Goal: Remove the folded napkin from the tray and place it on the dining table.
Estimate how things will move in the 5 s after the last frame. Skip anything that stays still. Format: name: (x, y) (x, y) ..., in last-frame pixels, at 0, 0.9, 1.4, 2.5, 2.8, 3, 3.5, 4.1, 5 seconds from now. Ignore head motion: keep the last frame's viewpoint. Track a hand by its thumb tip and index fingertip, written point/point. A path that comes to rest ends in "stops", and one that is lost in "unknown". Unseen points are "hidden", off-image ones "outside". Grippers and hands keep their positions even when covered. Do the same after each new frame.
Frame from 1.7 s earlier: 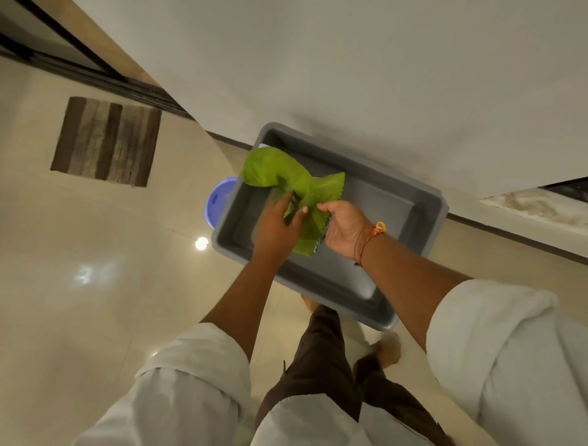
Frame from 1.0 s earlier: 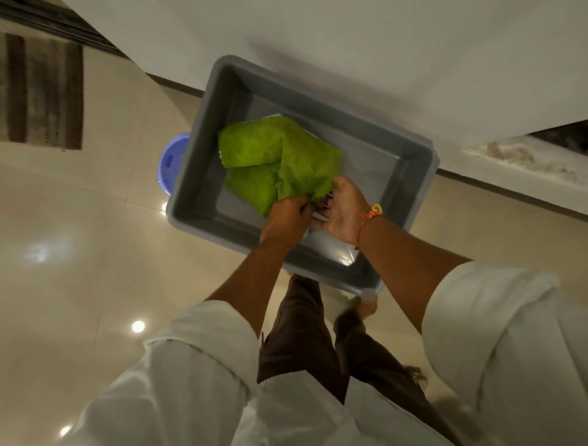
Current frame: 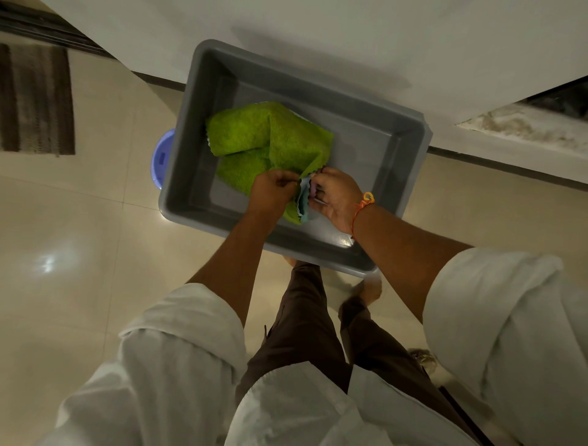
green cloth napkin: (268, 149) (264, 147) (254, 131) outside outside outside outside outside outside
light blue cloth napkin: (304, 197) (304, 187) (299, 151) (299, 151) hidden hidden hidden hidden hidden
left hand: (294, 188)/(298, 182) (283, 176)/(289, 179) (247, 157)/(252, 159) outside outside outside outside outside outside
right hand: (312, 187)/(309, 182) (307, 182)/(310, 187) (285, 150)/(271, 158) outside outside outside outside outside outside

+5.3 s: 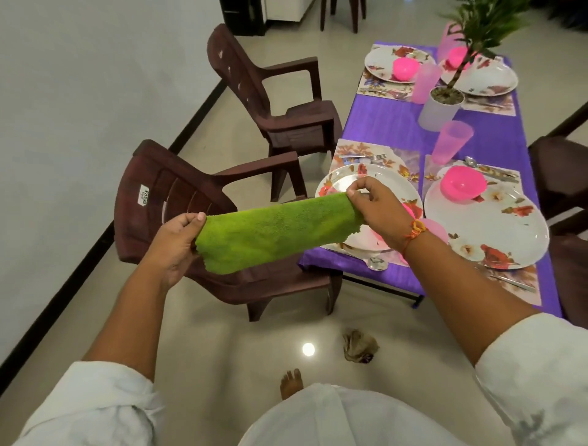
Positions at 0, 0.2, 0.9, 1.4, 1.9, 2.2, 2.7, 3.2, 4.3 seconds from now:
green cloth napkin: (278, 232) (282, 237) (317, 245) (336, 243) (379, 233) (392, 226) (388, 183) (342, 163) (329, 118)
left hand: (203, 214)/(210, 220) (215, 212)/(223, 213) (302, 231)/(316, 216) (319, 229)/(315, 221) (356, 209)/(351, 206) (368, 207)/(370, 197) (364, 164)/(358, 159) (345, 150)/(345, 136) (272, 93)/(273, 93)
right hand: (350, 192)/(346, 195) (356, 207)/(344, 203) (314, 220)/(313, 215) (358, 225)/(351, 225) (405, 218)/(403, 219) (422, 207)/(419, 203) (394, 163)/(386, 160) (355, 138)/(353, 129) (414, 118)/(414, 119)

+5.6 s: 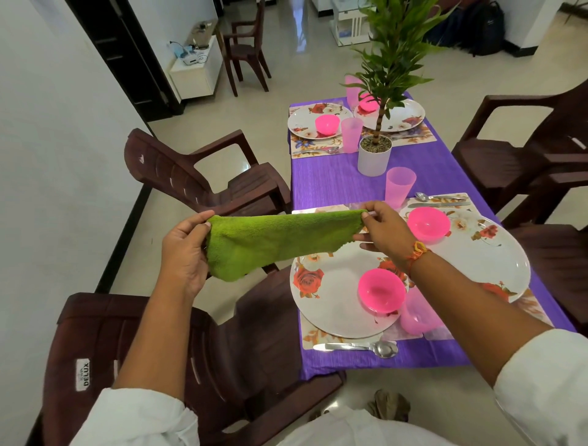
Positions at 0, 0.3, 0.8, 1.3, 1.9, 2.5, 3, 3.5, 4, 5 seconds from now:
green cloth napkin: (283, 239) (279, 244) (279, 251) (268, 251) (287, 254) (347, 261) (355, 262) (348, 253) (380, 271) (341, 245)
left hand: (211, 226)/(215, 217) (213, 226)/(215, 217) (212, 230)/(215, 222) (205, 231)/(208, 223) (224, 235)/(226, 226) (267, 236)/(271, 226) (278, 231)/(280, 224) (269, 235)/(270, 228) (323, 206)/(311, 202) (336, 205)/(331, 202)
right hand: (365, 214)/(357, 212) (363, 216)/(356, 216) (358, 224)/(349, 221) (342, 226)/(344, 221) (360, 228)/(357, 223) (425, 256)/(423, 235) (436, 247)/(429, 251) (424, 235)/(422, 230) (433, 211)/(439, 208) (345, 207)/(346, 200)

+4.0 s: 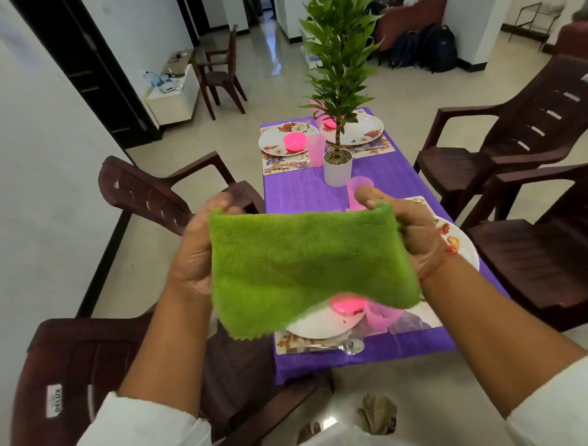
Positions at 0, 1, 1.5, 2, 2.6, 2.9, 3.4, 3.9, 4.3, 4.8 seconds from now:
green cloth napkin: (311, 262) (290, 246) (278, 255) (272, 269) (262, 273) (253, 275) (243, 261) (258, 260) (280, 261) (313, 269)
left hand: (256, 210)/(248, 208) (282, 211)/(279, 209) (269, 213)/(266, 211) (257, 224)/(254, 224) (254, 234)/(253, 233) (248, 234)/(248, 233) (235, 225)/(232, 224) (235, 227)/(242, 226) (250, 222)/(265, 226) (296, 259)/(294, 245)
right hand: (352, 208)/(355, 205) (291, 213)/(291, 206) (296, 239)/(285, 238) (290, 261)/(291, 263) (268, 266)/(275, 259) (256, 265)/(264, 259) (262, 263)/(270, 256) (281, 241)/(294, 244) (310, 223)/(301, 222) (337, 255)/(341, 232)

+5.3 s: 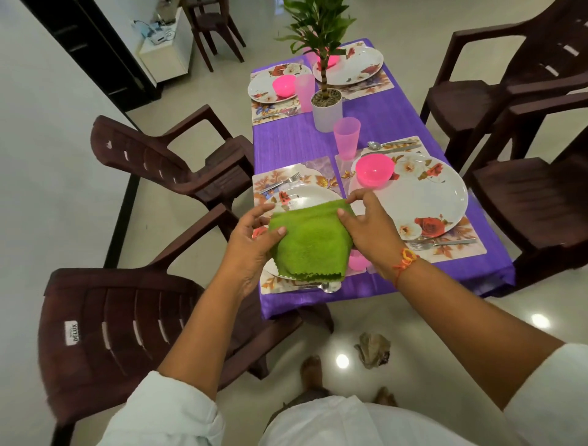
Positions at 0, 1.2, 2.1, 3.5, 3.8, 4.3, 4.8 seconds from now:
green cloth napkin: (311, 240) (285, 314) (367, 283) (382, 265) (377, 266) (372, 264) (369, 259)
steel spoon: (317, 287) (317, 287) (317, 287) (317, 287) (318, 312) (316, 292) (308, 287)
left hand: (288, 232)/(275, 208) (272, 303)/(273, 300) (355, 285)/(347, 286) (355, 270)/(353, 268) (348, 279)/(336, 277) (318, 291)/(312, 292) (305, 295)/(303, 295)
right hand: (336, 210)/(344, 204) (301, 309)/(309, 304) (389, 277)/(396, 269) (393, 260)/(395, 251) (386, 262)/(404, 248) (364, 283)/(382, 264) (354, 275)/(375, 266)

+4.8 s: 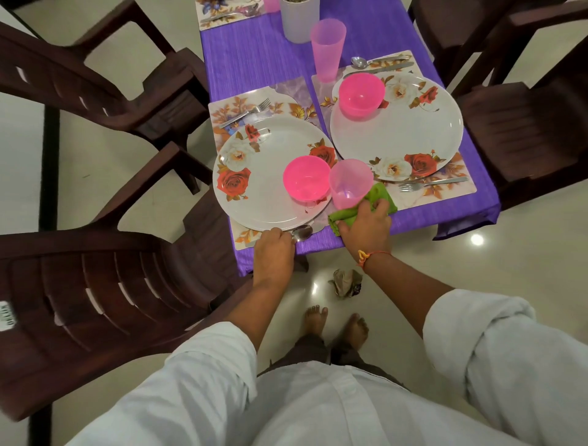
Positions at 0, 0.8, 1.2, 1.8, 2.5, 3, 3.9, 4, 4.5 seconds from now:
green cloth napkin: (361, 208) (354, 203) (348, 202) (343, 206) (314, 219) (318, 226) outside outside hidden
steel spoon: (288, 238) (283, 232) (279, 226) (278, 228) (278, 228) (282, 228) hidden hidden hidden
left hand: (285, 248)/(284, 248) (281, 246)/(284, 236) (276, 236)/(280, 229) (277, 251)/(277, 234) (270, 245)/(272, 235) (287, 234)/(277, 212) outside outside outside
right hand: (340, 223)/(362, 212) (337, 219)/(358, 207) (332, 215)/(355, 204) (329, 225)/(360, 210) (320, 225)/(342, 217) (326, 234)/(344, 199) outside outside outside

